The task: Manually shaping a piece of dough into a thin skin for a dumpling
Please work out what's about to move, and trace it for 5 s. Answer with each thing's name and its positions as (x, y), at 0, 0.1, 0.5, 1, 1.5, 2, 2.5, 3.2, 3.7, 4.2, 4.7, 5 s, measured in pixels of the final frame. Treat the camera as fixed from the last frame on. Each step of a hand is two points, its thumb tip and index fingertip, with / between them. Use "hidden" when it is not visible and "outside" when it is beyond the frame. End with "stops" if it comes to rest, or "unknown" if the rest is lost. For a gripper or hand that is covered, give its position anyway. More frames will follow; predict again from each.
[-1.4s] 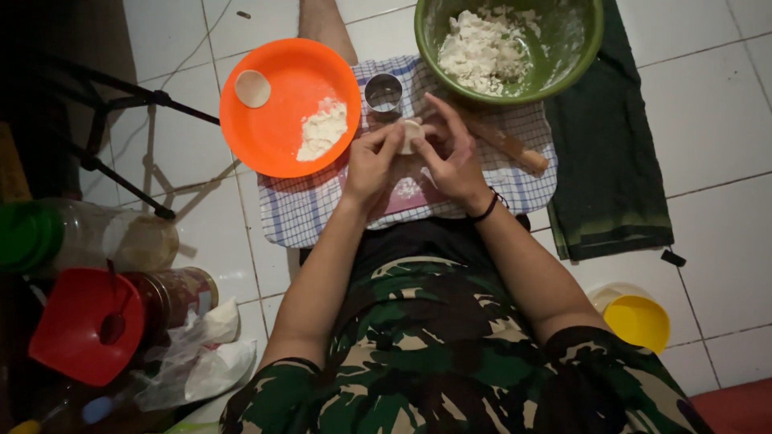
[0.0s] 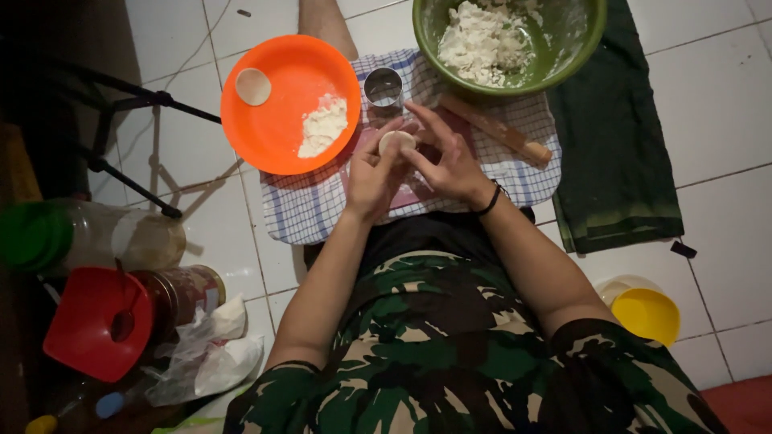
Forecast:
right hand: (402, 155)/(401, 100) (400, 156)/(399, 101) (396, 157)/(394, 101) (392, 158)/(386, 107) (404, 159)/(399, 109) (402, 155)/(397, 106) (398, 158)/(397, 113) (413, 138)/(414, 121) (414, 138)/(408, 136) (378, 227)/(368, 217) (418, 243)/(382, 283) (427, 131)/(433, 108)

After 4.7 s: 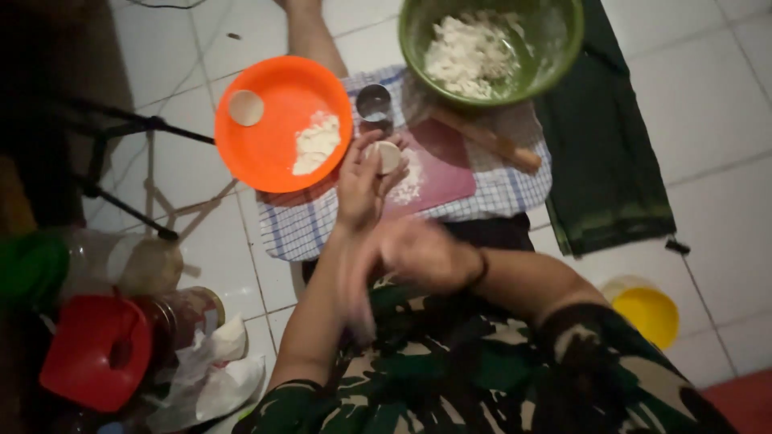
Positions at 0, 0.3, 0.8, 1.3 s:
right hand: (390, 253)/(360, 295) (401, 142)/(406, 120) (389, 154)/(385, 135) (385, 159)/(383, 138)

